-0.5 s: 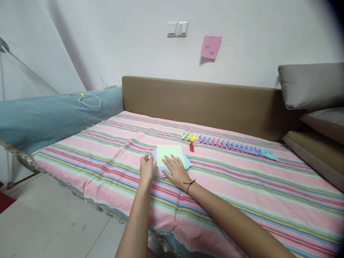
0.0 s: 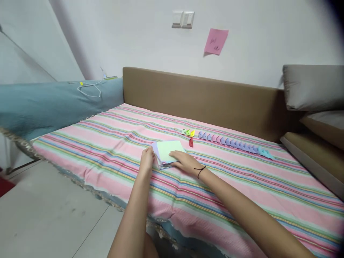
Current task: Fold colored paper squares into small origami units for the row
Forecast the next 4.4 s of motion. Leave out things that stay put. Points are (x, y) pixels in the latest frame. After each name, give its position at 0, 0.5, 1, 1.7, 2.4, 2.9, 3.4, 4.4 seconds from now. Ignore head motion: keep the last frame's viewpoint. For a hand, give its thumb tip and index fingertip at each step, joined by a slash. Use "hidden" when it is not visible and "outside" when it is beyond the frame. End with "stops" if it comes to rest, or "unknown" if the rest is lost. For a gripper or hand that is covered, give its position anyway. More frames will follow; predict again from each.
left hand: (151, 146)/(155, 147) (153, 149)/(154, 152) (157, 151)/(158, 152) (158, 152)/(161, 151) (166, 154)/(166, 156) (164, 153)/(166, 155) (165, 153)/(167, 155) (165, 158)/(167, 156)
right hand: (171, 164)/(168, 156) (175, 156)/(174, 158) (176, 156)/(173, 157) (177, 154)/(181, 159) (179, 154)/(171, 153) (177, 156)/(172, 151) (179, 158)/(170, 156) (176, 161)/(171, 154)

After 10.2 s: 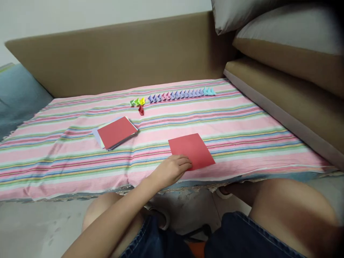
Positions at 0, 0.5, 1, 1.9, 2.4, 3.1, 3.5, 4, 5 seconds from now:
red paper square: (191, 151) (191, 151) (189, 149) (187, 150) (186, 156) (177, 137) (188, 143) (194, 141) (193, 143)
left hand: (189, 170)/(194, 167) (187, 169)/(194, 167) (184, 160)/(186, 163) (192, 164)/(192, 150) (194, 165)/(194, 149) (180, 128)/(178, 126) (194, 137)/(191, 136) (203, 137)/(199, 141) (201, 140)/(197, 143)

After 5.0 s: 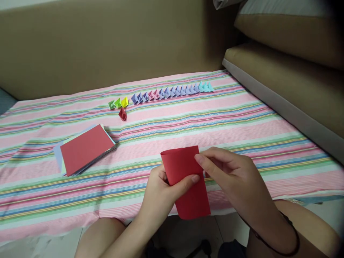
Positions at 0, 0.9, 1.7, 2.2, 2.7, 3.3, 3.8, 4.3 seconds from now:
red paper square: (187, 182) (187, 183) (186, 183) (183, 180) (158, 161) (126, 176) (64, 195) outside
left hand: (199, 175)/(193, 176) (198, 176)/(193, 177) (198, 175)/(192, 174) (194, 169)/(191, 170) (162, 149)/(159, 150) (118, 148)/(119, 148) (45, 166)/(70, 142) outside/(9, 179)
right hand: (197, 158)/(194, 166) (198, 158)/(191, 163) (197, 159)/(191, 165) (194, 155)/(191, 164) (178, 167)/(176, 166) (159, 213)/(156, 197) (147, 224)/(136, 215) (149, 224)/(135, 213)

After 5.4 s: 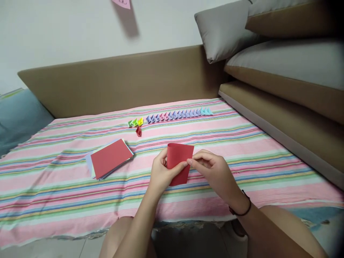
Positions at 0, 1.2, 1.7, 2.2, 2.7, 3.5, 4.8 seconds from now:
red paper square: (180, 163) (185, 167) (186, 169) (186, 168) (186, 168) (180, 158) (172, 156)
left hand: (188, 162)/(180, 153) (194, 166)/(189, 159) (192, 167)/(190, 161) (192, 166)/(190, 160) (193, 167)/(190, 160) (188, 162)/(181, 161) (185, 161)/(177, 159)
right hand: (189, 159)/(190, 165) (194, 157)/(194, 163) (194, 159)/(195, 163) (194, 159)/(193, 162) (193, 158)/(192, 161) (193, 160)/(192, 162) (194, 165)/(192, 167)

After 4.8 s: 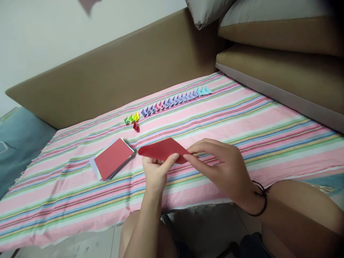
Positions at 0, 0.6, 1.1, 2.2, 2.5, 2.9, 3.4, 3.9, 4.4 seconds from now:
red paper square: (164, 150) (176, 149) (185, 152) (182, 158) (182, 161) (182, 163) (175, 170) (176, 172) (177, 172)
left hand: (179, 152)/(172, 151) (181, 151)/(177, 147) (175, 151)/(173, 148) (167, 148)/(161, 139) (162, 146)/(155, 136) (158, 145)/(151, 137) (169, 148)/(167, 146) (167, 147)/(168, 148) (169, 147)/(169, 150)
right hand: (189, 155)/(187, 158) (188, 152)/(188, 157) (191, 147)/(191, 152) (188, 153)/(190, 157) (187, 155)/(189, 159) (187, 156)/(189, 160) (182, 162)/(184, 167) stops

